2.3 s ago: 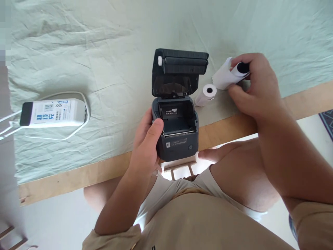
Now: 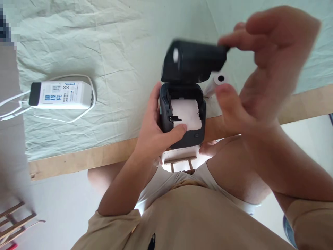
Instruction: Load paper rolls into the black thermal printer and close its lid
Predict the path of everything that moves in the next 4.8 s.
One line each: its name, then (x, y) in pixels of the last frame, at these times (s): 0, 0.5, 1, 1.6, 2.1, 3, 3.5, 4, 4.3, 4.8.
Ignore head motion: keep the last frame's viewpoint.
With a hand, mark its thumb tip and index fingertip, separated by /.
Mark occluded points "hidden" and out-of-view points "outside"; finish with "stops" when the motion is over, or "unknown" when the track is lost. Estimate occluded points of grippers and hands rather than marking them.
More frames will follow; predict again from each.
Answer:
white paper roll with wide black core: (185, 111) hidden hidden (189, 119) (187, 108) (257, 63) stops
white paper roll with narrow core: (215, 83) (215, 83) (215, 83) (215, 83) (215, 83) (215, 83) (214, 83) (201, 99) (189, 100) (185, 111)
left hand: (191, 121)/(162, 83) (184, 104)/(175, 94) (161, 94)/(171, 98) (162, 93)/(171, 99) (162, 94)/(173, 97) (161, 93)/(173, 103) (161, 95)/(172, 102) (181, 101)/(179, 95) (180, 103)/(178, 95) (190, 116)/(165, 84)

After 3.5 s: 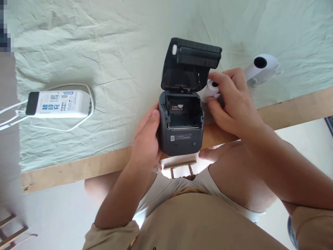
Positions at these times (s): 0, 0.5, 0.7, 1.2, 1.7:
white paper roll with narrow core: (210, 90) (196, 109) (185, 109) (181, 119) hidden
left hand: (158, 103)/(169, 110) (178, 110)/(176, 103) (176, 112)/(175, 103) (187, 124)/(162, 92) unknown
right hand: (207, 98)/(199, 78) (196, 119)/(189, 101) (193, 110)/(180, 112) (181, 139)/(180, 131) (191, 123)/(188, 89)

